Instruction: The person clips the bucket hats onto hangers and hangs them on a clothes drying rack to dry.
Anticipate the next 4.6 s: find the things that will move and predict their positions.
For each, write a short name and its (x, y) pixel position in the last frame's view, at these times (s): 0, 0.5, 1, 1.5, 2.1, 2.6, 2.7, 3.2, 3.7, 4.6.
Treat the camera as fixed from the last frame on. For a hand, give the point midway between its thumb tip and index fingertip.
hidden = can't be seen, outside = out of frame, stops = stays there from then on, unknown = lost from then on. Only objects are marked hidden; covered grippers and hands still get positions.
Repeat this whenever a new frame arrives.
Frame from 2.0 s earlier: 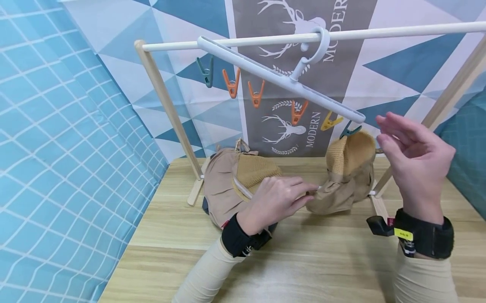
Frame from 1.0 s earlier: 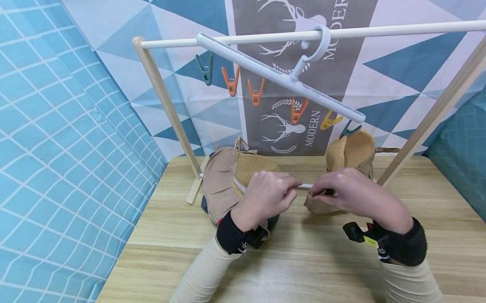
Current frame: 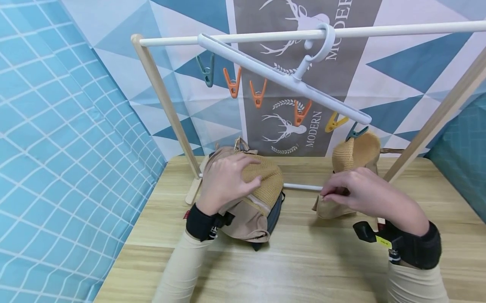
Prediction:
tan bucket hat with woven crown: (250, 196) (246, 194) (244, 194) (244, 195) (247, 197) (251, 186) (253, 186) (260, 197) (261, 202) (264, 201)
left hand: (256, 170) (233, 161) (220, 161) (212, 164) (208, 160) (201, 159) (202, 161) (204, 187) (210, 183) (232, 168)

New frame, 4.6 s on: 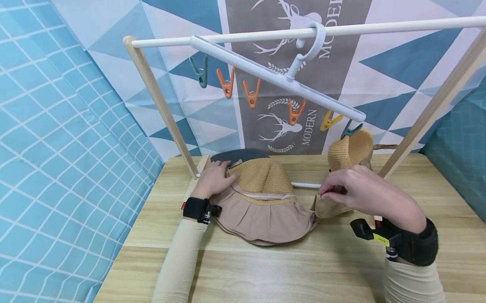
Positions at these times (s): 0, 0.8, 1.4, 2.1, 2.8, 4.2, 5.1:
tan bucket hat with woven crown: (260, 200) (261, 200) (262, 197) (262, 188) (247, 176) (267, 189) (288, 211)
left hand: (229, 167) (227, 176) (230, 164) (223, 157) (195, 151) (200, 152) (224, 162)
right hand: (320, 198) (320, 198) (321, 198) (324, 198) (325, 198) (318, 198) (317, 179)

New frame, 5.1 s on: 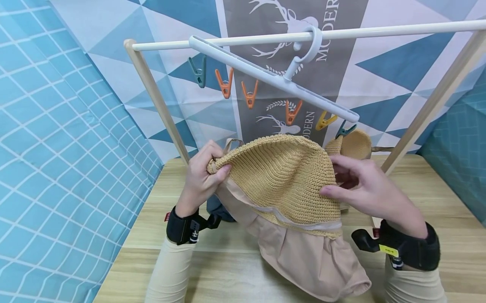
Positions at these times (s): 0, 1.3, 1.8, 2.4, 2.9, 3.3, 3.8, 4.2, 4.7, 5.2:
tan bucket hat with woven crown: (286, 210) (293, 201) (295, 211) (273, 204) (261, 190) (259, 183) (265, 184) (268, 183) (265, 184) (252, 180)
left hand: (223, 163) (240, 165) (250, 175) (226, 160) (207, 148) (208, 148) (208, 151) (218, 151) (224, 158) (203, 146)
right hand: (314, 179) (311, 196) (306, 201) (313, 186) (312, 192) (310, 209) (320, 199) (317, 193) (312, 196) (315, 173)

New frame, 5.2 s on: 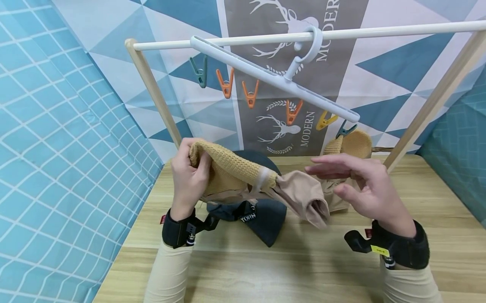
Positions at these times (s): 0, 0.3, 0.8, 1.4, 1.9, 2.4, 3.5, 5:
tan bucket hat with woven crown: (253, 179) (252, 173) (257, 173) (261, 183) (261, 187) (260, 178) (266, 176) (241, 165)
left hand: (203, 146) (193, 142) (202, 143) (224, 156) (244, 168) (228, 160) (205, 143) (170, 139)
right hand: (315, 172) (304, 189) (319, 178) (318, 174) (305, 178) (299, 172) (310, 172) (291, 173)

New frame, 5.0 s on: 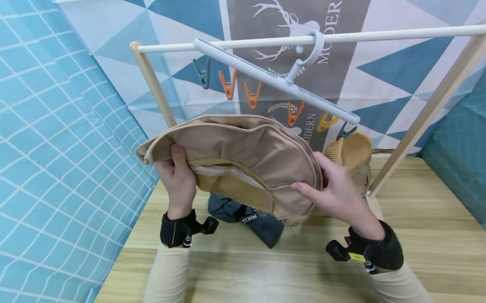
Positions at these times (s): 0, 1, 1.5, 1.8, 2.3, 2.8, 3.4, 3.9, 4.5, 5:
tan bucket hat with woven crown: (243, 166) (266, 160) (282, 155) (281, 158) (279, 161) (282, 169) (278, 174) (277, 175) (250, 172) (248, 178)
left hand: (174, 140) (176, 137) (170, 130) (183, 138) (209, 151) (238, 173) (232, 186) (230, 186) (214, 150) (209, 151)
right hand: (293, 174) (314, 161) (320, 156) (320, 155) (317, 163) (311, 168) (308, 174) (309, 174) (310, 182) (292, 208)

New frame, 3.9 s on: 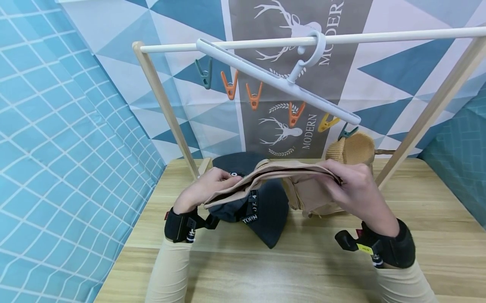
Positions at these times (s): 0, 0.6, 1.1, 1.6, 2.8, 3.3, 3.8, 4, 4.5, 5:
tan bucket hat with woven crown: (278, 175) (251, 172) (249, 178) (247, 186) (245, 177) (237, 170) (249, 174) (257, 182) (267, 190) (272, 194)
left hand: (231, 186) (215, 150) (211, 151) (211, 161) (223, 156) (218, 151) (227, 158) (231, 163) (240, 174) (242, 172)
right hand: (310, 175) (311, 182) (292, 208) (292, 211) (287, 194) (288, 197) (293, 167) (297, 162) (301, 160) (302, 175)

